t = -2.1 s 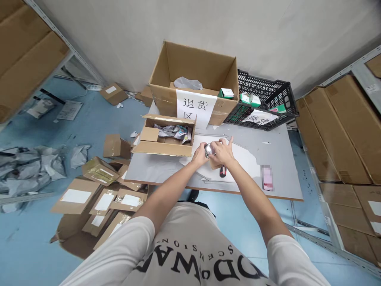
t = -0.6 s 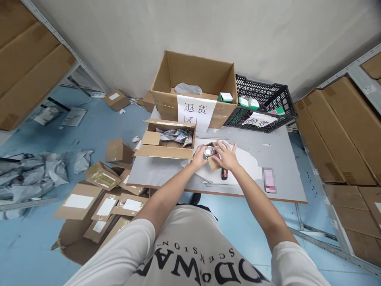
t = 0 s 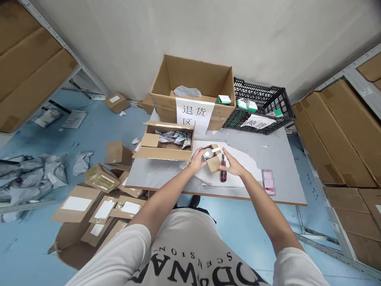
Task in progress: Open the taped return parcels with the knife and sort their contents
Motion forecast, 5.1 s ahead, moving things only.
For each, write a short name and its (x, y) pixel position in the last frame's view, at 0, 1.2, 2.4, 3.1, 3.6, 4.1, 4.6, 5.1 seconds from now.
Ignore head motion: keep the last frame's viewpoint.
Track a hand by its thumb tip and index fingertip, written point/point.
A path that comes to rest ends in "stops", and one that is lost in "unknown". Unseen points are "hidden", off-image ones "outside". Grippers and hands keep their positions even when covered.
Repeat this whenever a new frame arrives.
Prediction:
right hand: (219, 166)/(220, 148) (214, 150)/(213, 149) (216, 167)/(214, 152) (213, 151)/(210, 150) (211, 152)/(211, 152) (212, 157)/(211, 149) (211, 163)/(212, 152) (213, 161)/(213, 151)

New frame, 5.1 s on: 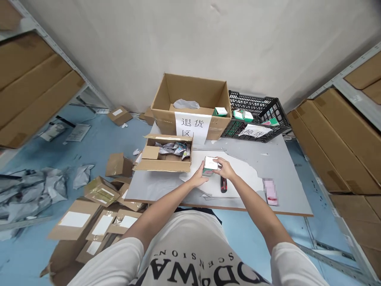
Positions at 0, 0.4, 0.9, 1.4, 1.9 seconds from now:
green and white product box: (210, 165) (224, 154) (280, 106) (262, 113) (260, 113)
left hand: (209, 179)/(205, 158) (199, 191)/(199, 174) (180, 195)/(178, 187) (182, 197)/(179, 191) (183, 197)/(180, 191)
right hand: (213, 171)/(212, 161) (228, 159)/(226, 149) (284, 110)/(295, 101) (260, 117)/(269, 114) (255, 117)/(265, 115)

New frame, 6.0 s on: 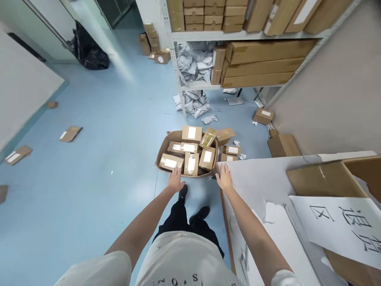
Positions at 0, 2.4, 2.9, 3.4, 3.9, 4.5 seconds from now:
taped cardboard parcel with white labels: (171, 163) (172, 164) (166, 152) (166, 140) (204, 166) (286, 247)
left hand: (184, 181)/(181, 169) (160, 156)/(162, 160) (147, 145)/(155, 146) (132, 127)/(148, 127) (176, 139)/(191, 141) (267, 198)/(273, 203)

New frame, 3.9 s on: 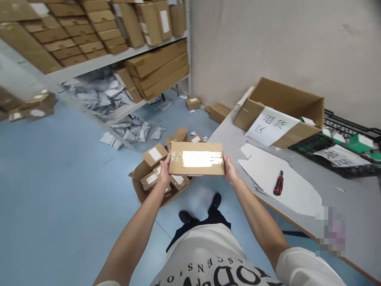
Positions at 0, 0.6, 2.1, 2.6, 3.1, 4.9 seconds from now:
taped cardboard parcel with white labels: (196, 159) (265, 156) stops
left hand: (160, 160)/(171, 153) (239, 142)/(243, 143) (251, 127)/(254, 133) (254, 131)/(257, 139) (247, 149)/(249, 151) (254, 154)/(253, 153)
right hand: (228, 155)/(219, 150) (299, 166)/(287, 160) (289, 183)/(293, 180) (292, 177)/(293, 174) (302, 151)/(291, 149) (282, 167)/(276, 163)

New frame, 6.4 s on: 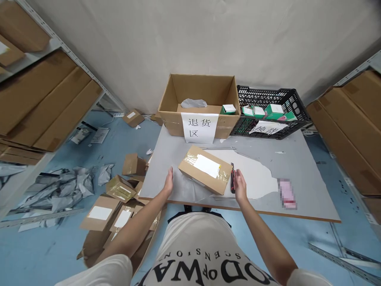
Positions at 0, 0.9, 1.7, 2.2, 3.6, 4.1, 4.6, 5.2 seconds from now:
taped cardboard parcel with white labels: (206, 169) (204, 165) (205, 164) (212, 164) hidden (212, 164) stops
left hand: (170, 170)/(174, 167) (177, 174)/(183, 166) (182, 173)/(181, 169) (227, 186)/(226, 178) unknown
right hand: (237, 176)/(237, 168) (235, 171)/(224, 167) (236, 175)/(230, 167) (264, 185)/(259, 175) (258, 181)/(252, 168) (288, 203)/(292, 196) (283, 200)/(288, 195) (290, 199)/(296, 193)

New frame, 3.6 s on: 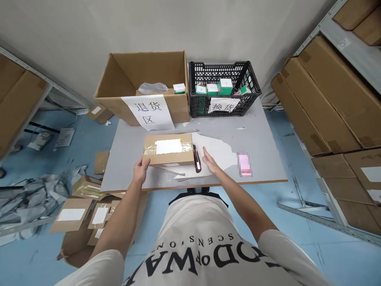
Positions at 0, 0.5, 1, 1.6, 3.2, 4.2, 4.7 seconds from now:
right hand: (203, 157)/(204, 147) (242, 174)/(248, 168) (239, 172)/(246, 167) (243, 170)/(250, 164) unknown

